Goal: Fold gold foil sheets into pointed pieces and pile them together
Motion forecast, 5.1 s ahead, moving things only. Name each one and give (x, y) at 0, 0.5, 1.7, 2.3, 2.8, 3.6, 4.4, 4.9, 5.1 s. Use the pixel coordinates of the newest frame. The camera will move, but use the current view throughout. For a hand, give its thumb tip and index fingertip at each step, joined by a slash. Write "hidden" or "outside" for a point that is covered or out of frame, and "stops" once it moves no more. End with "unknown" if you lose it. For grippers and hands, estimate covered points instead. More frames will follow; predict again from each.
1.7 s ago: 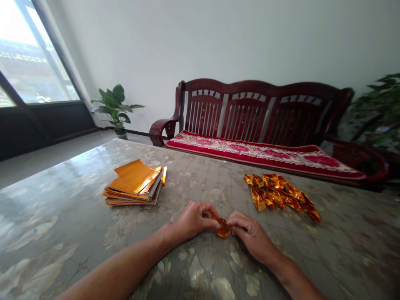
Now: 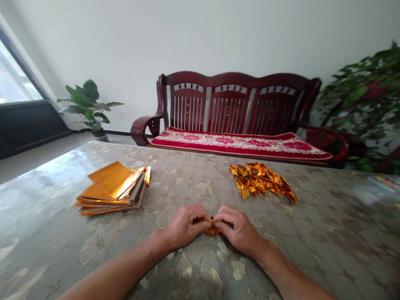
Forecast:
folded gold foil piece: (212, 227) (212, 226) (212, 227) (212, 223) (210, 217) (210, 214) (208, 212) (209, 214) (210, 215)
left hand: (211, 222)/(212, 226) (208, 221)/(211, 225) (209, 219)/(210, 224) (209, 217)/(210, 222) (205, 214)/(207, 216) (207, 213)/(207, 215) (198, 212)/(202, 210) (200, 217)/(206, 212) (202, 213)/(205, 213)
right hand: (214, 220)/(212, 228) (215, 219)/(214, 227) (217, 218)/(218, 225) (217, 218)/(216, 223) (217, 216)/(212, 218) (218, 216)/(211, 217) (223, 224)/(210, 207) (218, 216)/(212, 208) (218, 217)/(212, 209)

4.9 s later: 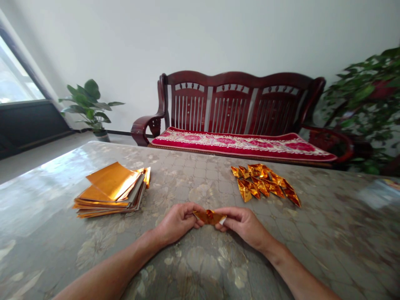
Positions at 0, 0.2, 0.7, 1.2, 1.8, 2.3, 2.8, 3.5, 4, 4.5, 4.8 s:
folded gold foil piece: (209, 217) (210, 219) (210, 223) (211, 226) (210, 225) (211, 226) (211, 226) (210, 231) (210, 227) stops
left hand: (200, 220)/(207, 216) (202, 217)/(205, 216) (201, 222)/(209, 223) (205, 226)/(209, 230) (204, 226)/(208, 231) (209, 228)/(211, 233) (208, 228)/(212, 231) (209, 234)/(215, 242) (208, 232)/(215, 237) stops
right hand: (219, 220)/(212, 211) (219, 221)/(212, 212) (218, 225)/(214, 223) (219, 227)/(216, 229) (217, 228)/(215, 232) (217, 229)/(214, 234) (218, 229)/(215, 236) (219, 235)/(219, 248) (219, 231)/(216, 241) stops

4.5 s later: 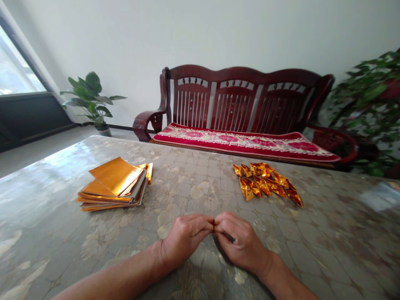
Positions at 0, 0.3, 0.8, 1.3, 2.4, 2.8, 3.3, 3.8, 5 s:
folded gold foil piece: (213, 223) (213, 225) (212, 222) (211, 225) (211, 215) (212, 214) (212, 212) (211, 210) (211, 215)
left hand: (210, 229)/(217, 235) (211, 228)/(217, 233) (208, 221)/(212, 225) (210, 223)/(212, 230) (200, 213)/(204, 219) (199, 212)/(205, 217) (198, 210)/(198, 206) (198, 211)/(201, 206) (206, 213)/(212, 217)
right hand: (220, 228)/(216, 236) (220, 228)/(217, 236) (218, 222)/(216, 228) (215, 225)/(214, 231) (220, 220)/(215, 223) (223, 217)/(215, 219) (224, 216)/(217, 200) (224, 216)/(218, 198) (218, 219)/(209, 215)

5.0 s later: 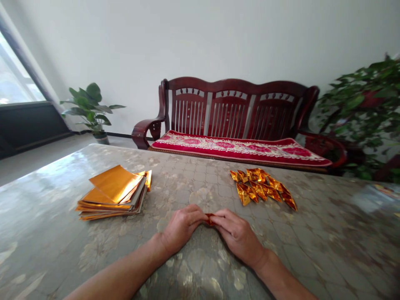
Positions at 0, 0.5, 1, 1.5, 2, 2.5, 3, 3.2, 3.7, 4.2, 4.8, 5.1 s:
left hand: (204, 218)/(211, 222) (204, 218)/(207, 225) (201, 215)/(205, 221) (199, 216)/(201, 220) (200, 219)/(201, 223) (202, 219)/(205, 224) (204, 218)/(206, 226) (205, 217)/(206, 225) (201, 216)/(206, 221) (201, 216)/(206, 221) (205, 218)/(210, 221) (206, 220)/(209, 225)
right hand: (216, 224)/(207, 220) (218, 225)/(215, 229) (221, 223)/(215, 223) (220, 222)/(213, 221) (220, 221)/(215, 223) (218, 221)/(214, 223) (218, 221)/(214, 223) (217, 221)/(213, 224) (220, 221)/(213, 222) (219, 221)/(212, 221) (218, 221)/(212, 223) (217, 224)/(210, 224)

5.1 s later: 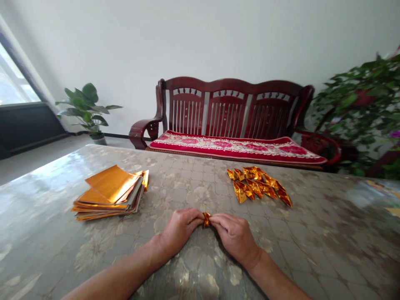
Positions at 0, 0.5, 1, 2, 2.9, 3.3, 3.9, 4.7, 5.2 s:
left hand: (202, 218)/(205, 223) (201, 221)/(204, 226) (201, 221)/(205, 227) (204, 227)/(208, 232) (198, 215)/(203, 217) (203, 223)/(208, 226) (204, 225)/(209, 229) (200, 218)/(201, 221) (202, 221)/(203, 226)
right hand: (213, 221)/(207, 221) (213, 223)/(207, 225) (214, 223)/(208, 225) (214, 227)/(208, 227) (216, 221)/(212, 220) (215, 219)/(213, 215) (216, 217)/(210, 220) (216, 220)/(210, 220) (212, 223)/(209, 226)

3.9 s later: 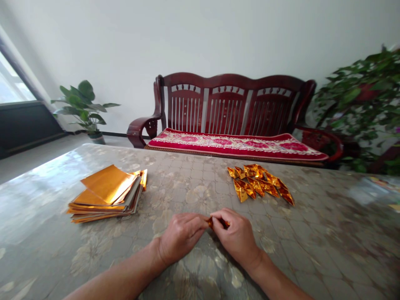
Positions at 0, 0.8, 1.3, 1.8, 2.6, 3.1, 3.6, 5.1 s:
folded gold foil piece: (211, 223) (207, 217) (207, 222) (207, 222) (209, 225) (208, 216) (206, 215) (210, 212)
left hand: (204, 226)/(209, 230) (200, 219)/(201, 222) (202, 222)/(203, 227) (203, 222)/(205, 229) (204, 229)/(208, 236) (198, 218)/(203, 221) (198, 217)/(200, 221) (195, 214)/(202, 216)
right hand: (216, 217)/(211, 220) (216, 221)/(211, 221) (213, 224)/(209, 227) (212, 222)/(208, 227) (214, 228)/(210, 234) (215, 222)/(209, 219) (216, 219)/(207, 218) (222, 217)/(219, 212)

